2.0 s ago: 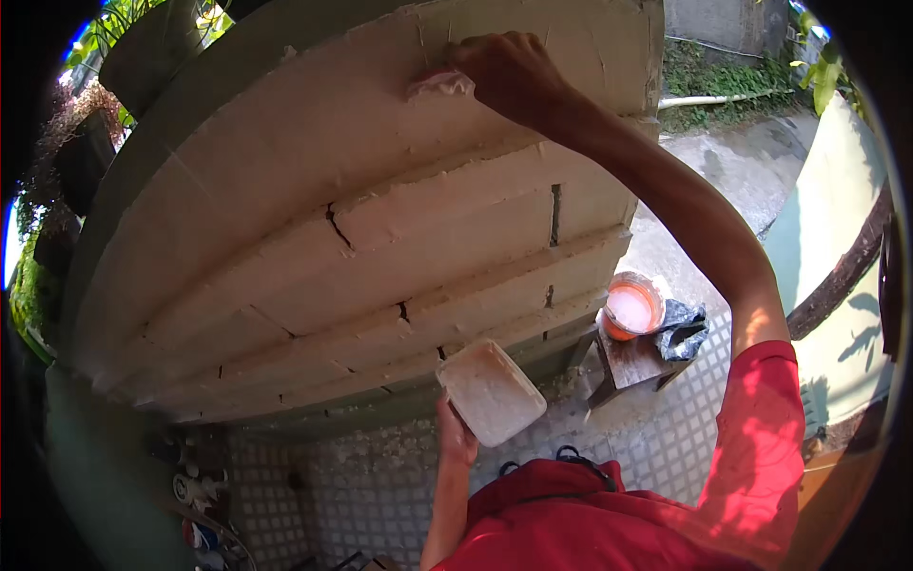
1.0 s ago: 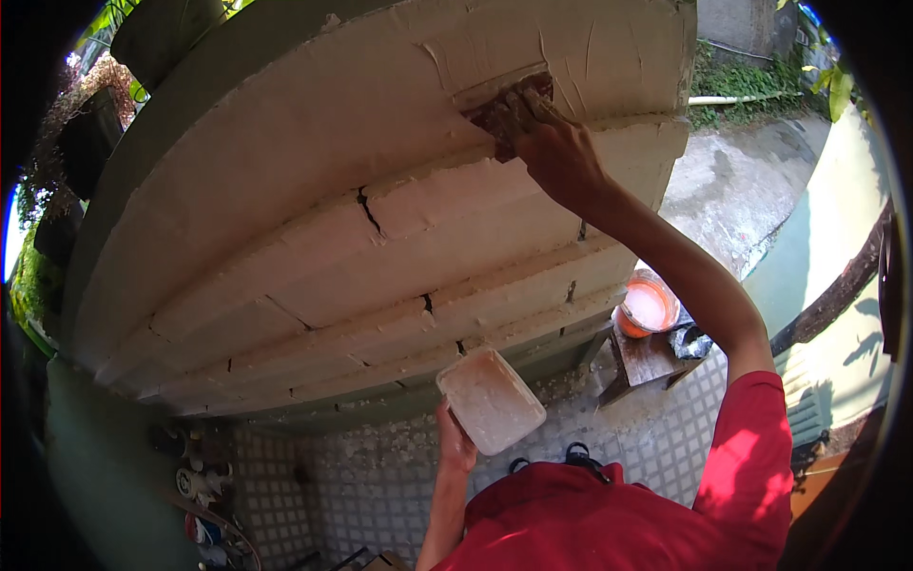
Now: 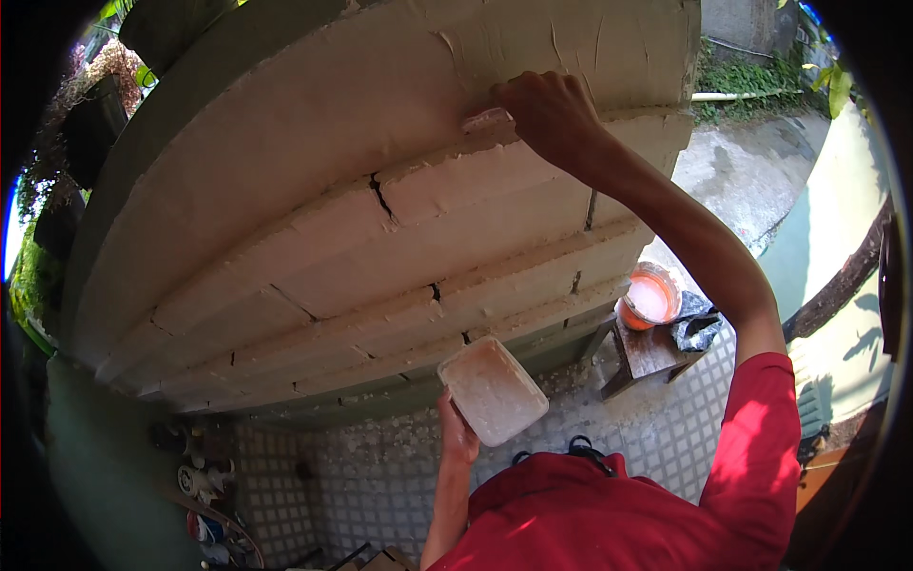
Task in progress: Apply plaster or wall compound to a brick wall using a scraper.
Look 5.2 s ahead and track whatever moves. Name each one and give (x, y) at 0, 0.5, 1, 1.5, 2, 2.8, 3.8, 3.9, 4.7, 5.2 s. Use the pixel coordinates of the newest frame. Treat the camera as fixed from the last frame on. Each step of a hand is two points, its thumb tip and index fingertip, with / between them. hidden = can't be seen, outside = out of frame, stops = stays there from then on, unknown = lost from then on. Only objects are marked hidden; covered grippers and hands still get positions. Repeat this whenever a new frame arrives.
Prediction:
red plastic scraper: (491, 118) (497, 102) (514, 51) (490, 57) (549, 69) (608, 43) (555, 55) (527, 56) (415, 27) (573, 3)
white rectangular plastic tub: (492, 391) (494, 388) (499, 389) (496, 396) (496, 402) (494, 409) (482, 414) (477, 416) (478, 422) (494, 422)
left hand: (445, 385)/(467, 371) (445, 383)/(467, 370) (452, 383)/(474, 370) (451, 390)/(472, 376) (449, 397)/(471, 381) (449, 402)/(471, 386) (441, 405)/(462, 389) (438, 407)/(459, 391) (434, 420)/(454, 402) (453, 421)/(471, 401)
right hand: (517, 105)/(507, 106) (532, 92)/(514, 89) (555, 67)/(536, 55) (527, 86)/(492, 53) (585, 108)/(554, 73) (617, 84)/(603, 34) (570, 94)/(562, 51) (541, 98)/(532, 51) (432, 74)/(418, 31) (574, 42)/(561, 9)

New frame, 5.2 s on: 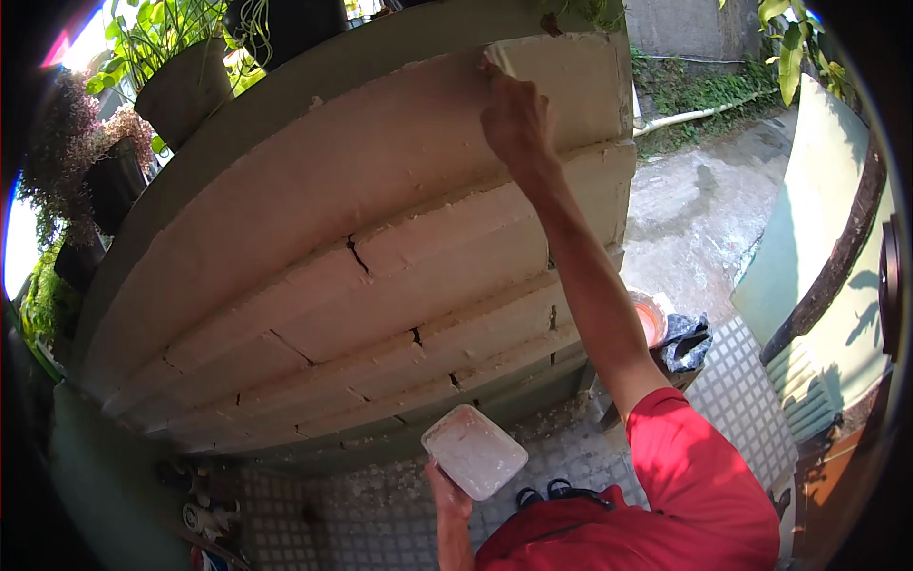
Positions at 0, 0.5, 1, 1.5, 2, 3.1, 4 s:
red plastic scraper: (498, 66) (404, 129) (371, 109) (403, 171) (402, 184) (389, 143) (389, 163)
white rectangular plastic tub: (474, 451) (491, 448) (443, 458) (425, 463) (431, 465) (429, 466) (425, 459)
left hand: (434, 450)/(452, 433) (448, 451)/(468, 433) (400, 457)/(421, 442) (382, 458)/(404, 445) (389, 461)/(412, 447) (385, 465)/(405, 450) (380, 456)/(403, 443)
right hand: (502, 102)/(490, 73) (429, 150)/(395, 126) (396, 127)/(356, 105) (433, 184)/(392, 164) (425, 186)/(389, 174) (428, 132)/(400, 124) (419, 181)/(389, 162)

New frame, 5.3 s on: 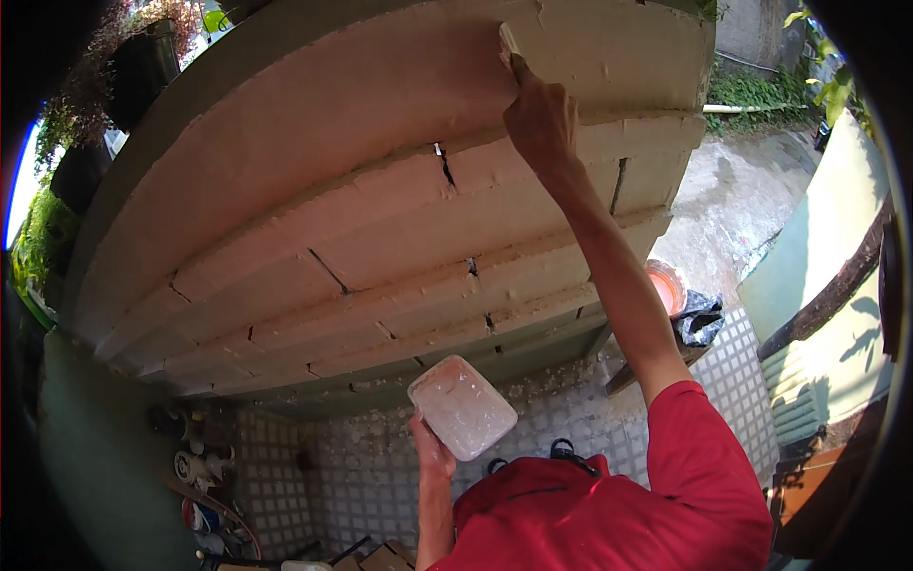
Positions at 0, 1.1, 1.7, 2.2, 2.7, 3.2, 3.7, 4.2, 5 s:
red plastic scraper: (509, 51) (475, 74) (491, 113) (441, 57) (481, 24) (551, 22) (483, 35) (433, 73) (468, 92)
white rectangular plastic tub: (462, 408) (475, 396) (467, 401) (468, 401) (469, 403) (462, 407) (461, 408) (457, 413) (449, 422)
left hand: (416, 406)/(437, 390) (427, 391)/(450, 378) (419, 398)/(441, 384) (424, 398)/(445, 383) (424, 397)/(446, 382) (419, 402)/(441, 387) (415, 401)/(439, 387) (409, 407)/(434, 393) (401, 416)/(426, 403)
right hand: (524, 96)/(511, 64) (503, 87)/(476, 50) (528, 122)/(503, 110) (476, 99)/(457, 62) (494, 71)/(478, 29) (557, 57)/(542, 11) (495, 75)/(471, 33) (452, 82)/(414, 56) (473, 102)/(451, 78)

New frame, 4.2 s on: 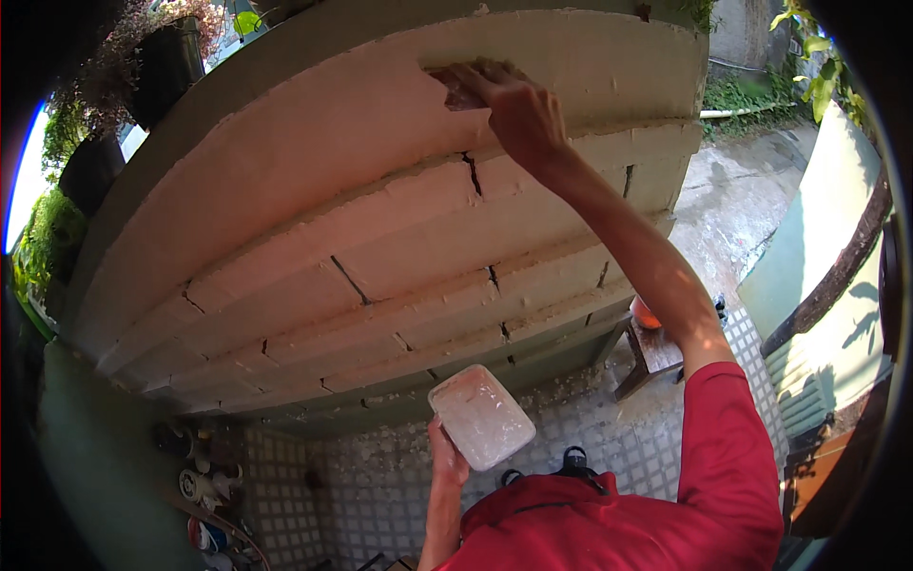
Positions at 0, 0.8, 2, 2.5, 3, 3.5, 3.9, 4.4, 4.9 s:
red plastic scraper: (466, 83) (496, 103) (462, 54) (467, 54) (544, 64) (506, 78) (482, 150) (530, 177) (520, 391)
white rectangular plastic tub: (482, 417) (474, 427) (464, 423) (459, 429) (448, 441) (458, 433) (459, 433) (475, 418) (506, 390)
left hand: (435, 413)/(458, 399) (426, 423)/(450, 409) (421, 415)/(443, 402) (415, 422)/(436, 408) (403, 436)/(424, 421) (412, 428)/(435, 414) (414, 426)/(437, 412) (425, 416)/(451, 401) (461, 395)/(488, 379)
right hand: (483, 92)/(449, 66) (500, 112)/(480, 88) (476, 88)/(462, 53) (475, 97)/(459, 55) (552, 99)/(535, 56) (520, 119)/(498, 78) (509, 146)/(478, 126) (531, 203)/(524, 191) (542, 379)/(532, 360)

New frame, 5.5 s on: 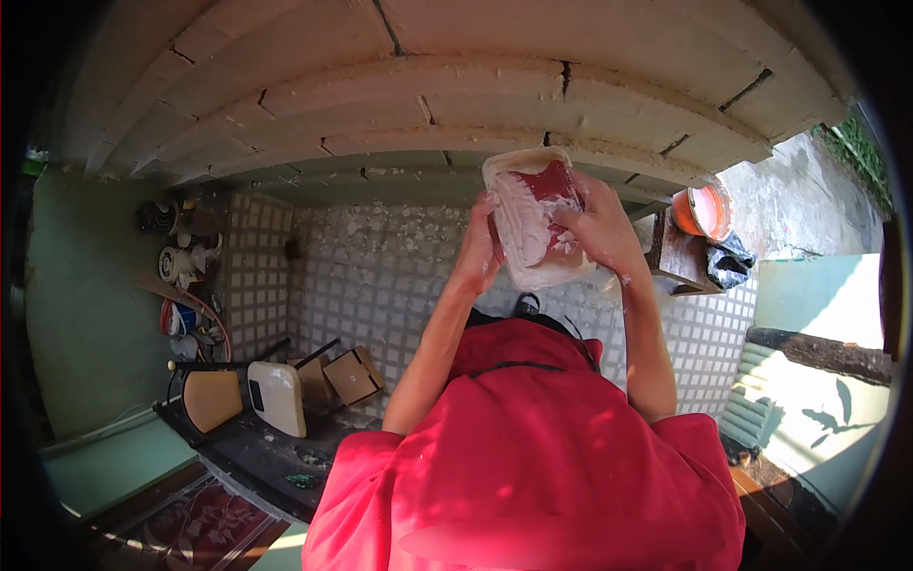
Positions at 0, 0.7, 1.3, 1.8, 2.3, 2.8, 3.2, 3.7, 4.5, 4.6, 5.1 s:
red plastic scraper: (536, 211) (477, 197) (583, 73) hidden hidden outside hidden hidden hidden hidden hidden
white rectangular plastic tub: (539, 217) (468, 206) (521, 140) (555, 80) (499, 119) (472, 142) (471, 152) (466, 162) (450, 154) (453, 154) (446, 175)
left hand: (486, 191)/(514, 185) (420, 170)/(455, 175) (462, 86)/(511, 94) (479, 29)/(528, 40) (439, 86)/(479, 91) (418, 114)/(455, 115) (417, 123)/(454, 122) (412, 130)/(447, 128) (397, 129)/(430, 126) (400, 128)/(434, 126) (396, 147)/(433, 142)
right hand: (562, 215)/(554, 186) (500, 201)/(502, 167) (603, 94)/(607, 73) unknown

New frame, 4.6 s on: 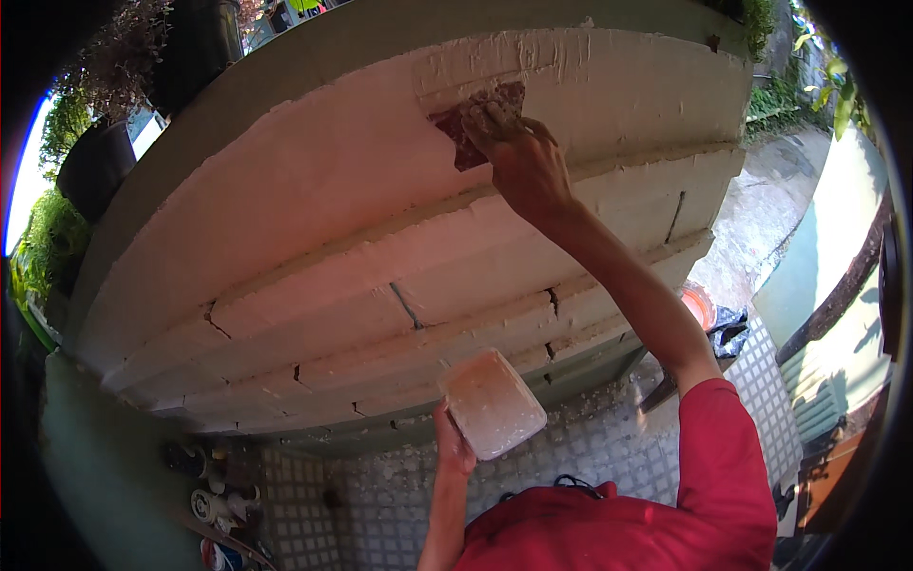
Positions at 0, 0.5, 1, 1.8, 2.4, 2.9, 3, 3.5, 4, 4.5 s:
red plastic scraper: (476, 120) (526, 105) (537, 100) (561, 153) (555, 75) (533, 63) (535, 87) (511, 119) (476, 126) (486, 164)
white rectangular plastic tub: (492, 404) (496, 423) (495, 424) (500, 415) (499, 407) (504, 411) (504, 414) (501, 419) (491, 427) (481, 437)
left hand: (443, 396)/(468, 385) (448, 415)/(474, 400) (448, 419)/(473, 402) (453, 408)/(476, 393) (451, 404)/(471, 388) (456, 405)/(479, 391) (457, 407)/(480, 393) (450, 414)/(474, 399) (442, 425)/(465, 408) (435, 435)/(457, 418)
right hand: (505, 145)/(469, 113) (554, 133)/(517, 99) (567, 130)/(534, 100) (592, 158)/(561, 132) (587, 105)/(557, 74) (565, 102)/(535, 67) (562, 119)/(533, 87) (534, 150)/(501, 121) (499, 166)/(487, 160) (515, 182)/(493, 168)

